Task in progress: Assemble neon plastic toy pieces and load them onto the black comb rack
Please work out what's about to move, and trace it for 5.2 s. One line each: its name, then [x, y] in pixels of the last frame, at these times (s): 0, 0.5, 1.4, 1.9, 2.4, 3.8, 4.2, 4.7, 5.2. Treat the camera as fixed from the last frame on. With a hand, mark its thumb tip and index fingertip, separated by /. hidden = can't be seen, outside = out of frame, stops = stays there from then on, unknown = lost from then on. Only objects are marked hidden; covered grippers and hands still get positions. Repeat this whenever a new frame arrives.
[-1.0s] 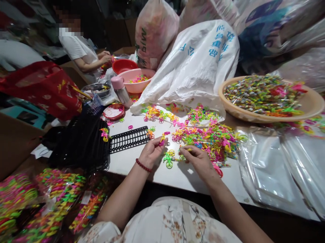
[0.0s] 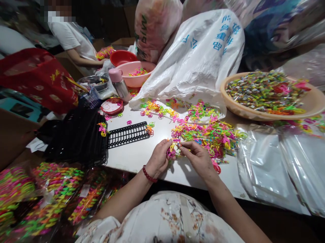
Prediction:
orange and green toy bicycle: [150, 129] [150, 129] [151, 126] [157, 131] [152, 131] [169, 150] [170, 150] hidden hidden
left hand: [175, 139]/[172, 145] [173, 138]/[170, 146] [154, 128]/[153, 126] [163, 130]/[162, 133] [153, 124]/[154, 129] [172, 138]/[171, 144] [173, 136]/[171, 143] [153, 112]/[151, 112] [157, 117]/[154, 113]
right hand: [180, 148]/[179, 146] [176, 152]/[173, 150] [180, 117]/[181, 120] unknown

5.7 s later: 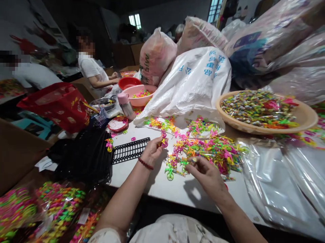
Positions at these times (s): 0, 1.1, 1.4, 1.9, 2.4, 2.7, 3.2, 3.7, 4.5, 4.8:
black plastic comb rack: [131, 151] [131, 151] [131, 151] [131, 151] [139, 155] [155, 164] [155, 167] [158, 167] stops
magenta and yellow toy bicycle: [164, 140] [181, 168] [181, 169] [169, 167] [163, 152] [165, 136] [160, 149] [144, 160] hidden hidden
yellow and pink toy bicycle: [109, 144] [109, 144] [109, 144] [109, 144] [115, 148] [128, 161] [132, 165] [134, 168] hidden hidden
left hand: [165, 136]/[164, 137] [180, 151]/[180, 159] [180, 154]/[179, 162] [159, 155]/[161, 160] [143, 165]/[141, 156] [162, 179]/[157, 166] [161, 185]/[160, 172] [133, 166]/[137, 153] [143, 170]/[144, 156] [141, 167]/[144, 155]
right hand: [186, 164]/[188, 167] [187, 166]/[186, 172] [185, 170]/[188, 178] [174, 174]/[177, 181] [163, 155]/[167, 161] [164, 138]/[166, 144] [158, 157]/[161, 159] [141, 164]/[141, 164] [172, 161]/[167, 157] [205, 154]/[202, 154]

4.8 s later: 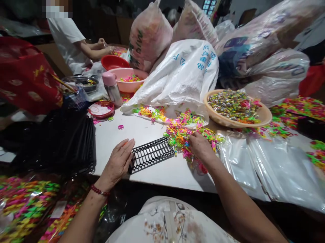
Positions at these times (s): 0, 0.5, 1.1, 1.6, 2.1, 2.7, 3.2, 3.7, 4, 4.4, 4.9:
orange toy bicycle with green wheel: hidden [143, 146] [143, 142] [135, 153] [134, 153] [134, 150] [134, 151] hidden hidden hidden hidden
green toy bicycle: hidden hidden hidden hidden hidden [169, 137] [145, 141] [137, 149] [136, 147] [138, 152] [142, 154]
left hand: [132, 154]/[137, 142] [129, 154]/[130, 139] [129, 155]/[129, 139] [131, 155]/[134, 140] [135, 155]/[138, 141] [136, 153]/[138, 137] [133, 152]/[135, 137] [140, 158]/[139, 139] [138, 153]/[142, 143] [140, 155]/[141, 145] [142, 156]/[146, 147]
right hand: [193, 142]/[190, 142] [145, 151]/[142, 151] [138, 148]/[139, 149] [137, 156]/[132, 153] [182, 139]/[179, 138] [176, 141]/[175, 143] [144, 146]/[142, 147] [135, 157]/[134, 150] [147, 151]/[142, 146] [194, 144]/[192, 147] [193, 144]/[189, 145]

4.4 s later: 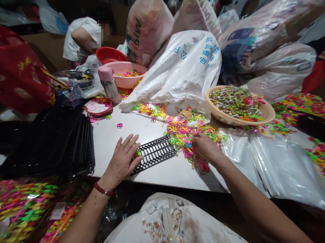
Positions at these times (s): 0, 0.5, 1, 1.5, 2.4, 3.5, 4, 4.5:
black plastic comb rack: [152, 155] [157, 158] [157, 157] [157, 158] [158, 158] [158, 156] stops
pink toy bicycle with blue wheel: [188, 144] [185, 144] [152, 149] [146, 152] [147, 154] hidden [145, 153] hidden
lime and yellow toy bicycle: hidden hidden hidden hidden hidden [184, 139] [152, 143] [149, 153]
left hand: [141, 156]/[142, 145] [143, 157]/[147, 147] [141, 157]/[143, 139] [141, 157]/[145, 141] [144, 159]/[149, 144] [147, 155]/[150, 146] [145, 157]/[149, 140] [148, 158]/[152, 144]
right hand: [196, 143]/[194, 145] [194, 143]/[191, 144] [150, 152]/[148, 152] [147, 156]/[141, 152] [146, 156]/[140, 151] [183, 140]/[184, 137] [148, 147]/[150, 147] [149, 155]/[144, 151]

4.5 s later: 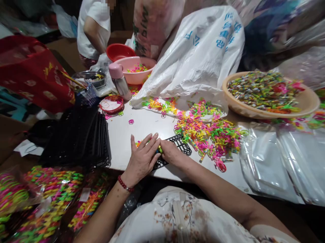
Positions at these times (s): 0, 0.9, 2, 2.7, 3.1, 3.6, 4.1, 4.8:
black plastic comb rack: [170, 151] [170, 152] [171, 153] [169, 154] [170, 153] [172, 154] [166, 156] [169, 159]
green toy bicycle: hidden [181, 131] [185, 136] [176, 138] [166, 144] [167, 148] [163, 148] hidden
green and yellow toy bicycle: hidden hidden hidden hidden hidden [181, 133] [173, 138] [169, 147]
left hand: [159, 153]/[162, 140] [159, 152]/[162, 139] [163, 152]/[168, 141] [161, 152]/[165, 137] [162, 153]/[166, 136] [166, 153]/[168, 141] [162, 157]/[164, 138] [169, 157]/[172, 139]
right hand: [160, 151]/[155, 147] [186, 131]/[186, 128] [192, 145]/[189, 145] [171, 143]/[170, 146] [168, 147]/[163, 147] [187, 136]/[188, 139] [168, 142]/[170, 143] [171, 144]/[167, 144]

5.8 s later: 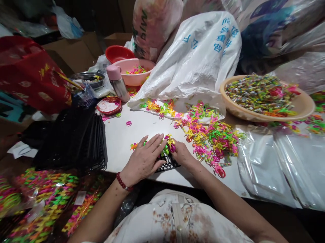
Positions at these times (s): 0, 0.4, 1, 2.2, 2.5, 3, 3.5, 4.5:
black plastic comb rack: [165, 161] [166, 162] [167, 159] [170, 162] [171, 157] [170, 158] [170, 159] [173, 158]
yellow toy bicycle with magenta wheels: [171, 143] [171, 150] [168, 153] hidden hidden hidden hidden hidden
pink toy bicycle with yellow wheel: hidden hidden hidden hidden [200, 145] [194, 142] [177, 144] [177, 150]
left hand: [164, 160]/[168, 142] [165, 160]/[170, 142] [169, 160]/[171, 142] [175, 163]/[180, 145] [174, 162]/[177, 144] [173, 160]/[177, 144] [173, 161]/[179, 140] [176, 161]/[180, 143]
right hand: [168, 147]/[165, 146] [171, 150]/[164, 148] [184, 128]/[185, 129] unknown

